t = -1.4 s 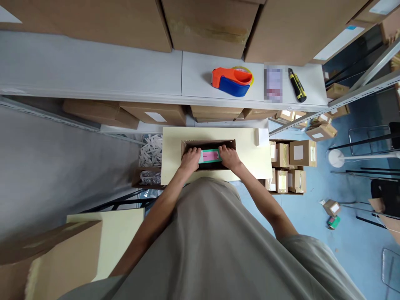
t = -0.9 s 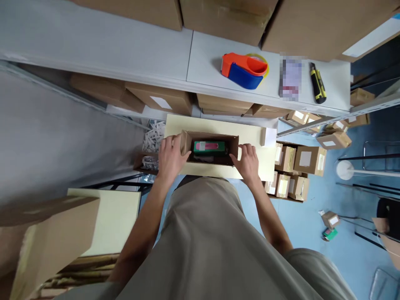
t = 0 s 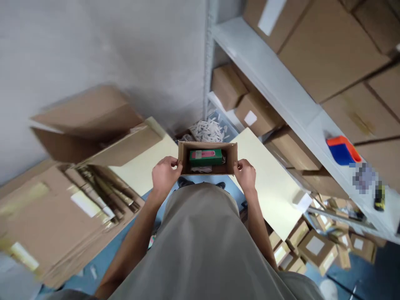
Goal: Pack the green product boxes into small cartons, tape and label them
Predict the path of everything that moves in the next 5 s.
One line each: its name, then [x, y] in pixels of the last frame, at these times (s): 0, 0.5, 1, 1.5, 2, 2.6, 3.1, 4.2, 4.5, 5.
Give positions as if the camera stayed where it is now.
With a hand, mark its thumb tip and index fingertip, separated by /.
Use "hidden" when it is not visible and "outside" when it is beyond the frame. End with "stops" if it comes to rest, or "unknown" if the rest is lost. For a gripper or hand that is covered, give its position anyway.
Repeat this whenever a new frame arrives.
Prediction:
green product box with pink picture: [206, 157] [121, 171] [109, 171] stops
small brown carton: [208, 157] [122, 169] [105, 173] stops
crumpled white paper wad: hidden hidden hidden hidden [114, 155] [119, 170] [119, 170] [119, 170] [119, 170] [130, 169]
crumpled white paper wad: hidden hidden hidden hidden hidden hidden hidden [141, 137] [133, 136] [114, 167]
left hand: [178, 163]/[178, 165] [95, 193]/[97, 196] [79, 179]/[54, 177] [71, 190]/[55, 172] [77, 181]/[77, 181] [72, 181]/[74, 184] [67, 192]/[69, 194] [57, 187]/[58, 173] [36, 198]/[56, 177] [49, 194]/[60, 182]
right hand: [236, 163]/[236, 167] [163, 155]/[166, 159] [118, 132]/[128, 132] [114, 149]/[118, 148] [104, 154]/[115, 157] [116, 146]/[115, 144] [114, 145]/[117, 142] [140, 142]/[139, 134] [132, 137]/[133, 132] [103, 171]/[107, 163]

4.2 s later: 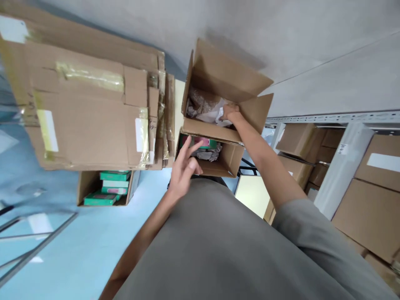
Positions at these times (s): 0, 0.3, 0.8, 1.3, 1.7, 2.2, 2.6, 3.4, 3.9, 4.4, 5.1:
green product box with pink picture: [206, 143] [206, 143] [206, 143] [201, 147] [221, 163] [262, 212] [265, 224] hidden hidden hidden hidden
small brown carton: [210, 154] [210, 154] [210, 154] [206, 154] [226, 170] [263, 220] [265, 230] [264, 230] [262, 225] stops
orange and blue tape dispenser: [311, 259] [311, 259] [311, 259] [311, 259] [311, 259] [311, 259] [311, 259] [311, 259] [311, 259] [312, 258] [286, 256]
crumpled white paper wad: [214, 155] [214, 155] [216, 158] [218, 161] [233, 177] [257, 225] [257, 235] hidden hidden hidden hidden
crumpled white paper wad: [220, 113] [221, 111] [218, 158] [211, 149] [231, 164] [264, 216] [265, 228] hidden hidden hidden hidden
left hand: [195, 162]/[192, 134] [175, 157]/[184, 133] [171, 146]/[173, 130] [184, 157]/[171, 141] [203, 162]/[199, 155] [261, 204]/[263, 201] [267, 215]/[270, 213] [258, 223]/[268, 217] [261, 213]/[264, 212] [296, 244]/[301, 244] [274, 247]/[273, 242]
right hand: [219, 121]/[223, 111] [223, 116]/[225, 110] [219, 165]/[222, 156] [231, 166]/[233, 164] [244, 185]/[240, 184] [258, 235]/[255, 234] [257, 245]/[255, 242] [267, 237]/[265, 232] [257, 236]/[258, 231] [301, 256]/[306, 255] [285, 258]/[278, 244]

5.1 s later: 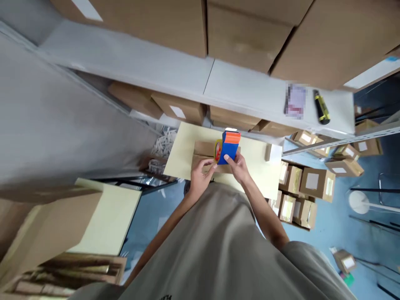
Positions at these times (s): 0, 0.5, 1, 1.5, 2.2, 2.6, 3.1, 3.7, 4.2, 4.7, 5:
orange and blue tape dispenser: [228, 147] [216, 163] [217, 172] [213, 169] [219, 156] [220, 158] [229, 157] [242, 156] [262, 164] [255, 161] [255, 164]
left hand: [214, 164]/[213, 161] [210, 174]/[209, 170] [212, 162]/[210, 163] [203, 160]/[204, 163] [186, 151]/[186, 155] [194, 154]/[194, 157] [188, 147]/[189, 150] [199, 152]/[200, 151] stops
right hand: [226, 152]/[224, 149] [214, 172]/[213, 167] [218, 182]/[221, 175] [214, 174]/[224, 174] [217, 159]/[230, 161] [217, 160]/[229, 162] unknown

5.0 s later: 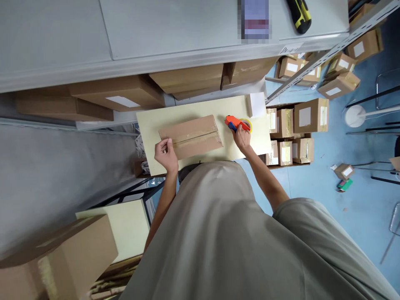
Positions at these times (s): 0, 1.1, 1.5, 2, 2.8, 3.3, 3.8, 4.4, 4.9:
orange and blue tape dispenser: [238, 125] [237, 130] [237, 130] [237, 129] [244, 186] [250, 189] [250, 179] [245, 147] [234, 140]
right hand: [233, 130]/[238, 128] [211, 130]/[214, 127] [212, 137]/[211, 130] [234, 137]/[236, 131] [242, 181]/[241, 176] [251, 187]/[249, 179] [252, 180]/[253, 173] [246, 150]/[247, 139] [235, 144]/[237, 135]

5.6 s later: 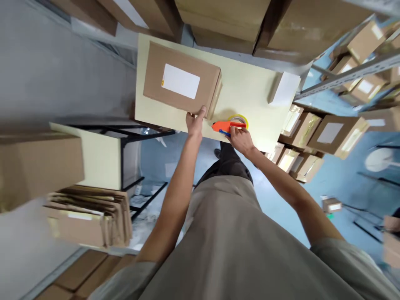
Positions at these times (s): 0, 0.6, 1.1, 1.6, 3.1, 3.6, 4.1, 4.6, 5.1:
small brown carton: [182, 81] [184, 83] [174, 77] [158, 74] [169, 75] [168, 75] [159, 79] [168, 96] [169, 93]
orange and blue tape dispenser: [230, 126] [252, 119] [233, 86] [201, 111] [239, 62] [217, 87] [197, 109] [223, 110] [225, 85]
left hand: [205, 104]/[200, 105] [194, 109]/[190, 106] [188, 110]/[181, 103] [165, 75]/[134, 68] [181, 78]/[151, 57] [178, 75]/[147, 55] [192, 88]/[176, 66] [200, 101]/[190, 84] [202, 105]/[192, 89]
right hand: [226, 136]/[230, 129] [245, 127]/[250, 121] [227, 92]/[231, 88] [207, 115]/[199, 112] [236, 73]/[239, 63] unknown

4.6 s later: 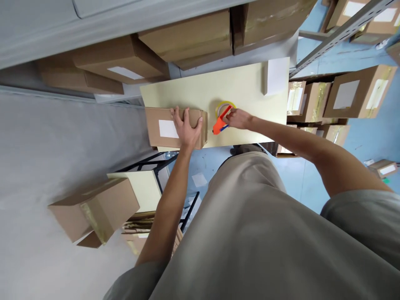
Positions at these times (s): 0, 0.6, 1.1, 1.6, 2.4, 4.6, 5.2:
small brown carton: [176, 127] [175, 125] [172, 124] [160, 130] [160, 130] [208, 117] [201, 119]
orange and blue tape dispenser: [223, 118] [218, 96] [217, 88] [208, 89] outside outside outside
left hand: [201, 119]/[188, 109] [204, 122]/[191, 111] [204, 122]/[192, 111] [211, 117]/[206, 92] outside [197, 122]/[196, 124] [191, 132]/[195, 120]
right hand: [230, 120]/[223, 117] [223, 106]/[220, 97] [212, 94]/[219, 91] [203, 100]/[212, 99] outside unknown

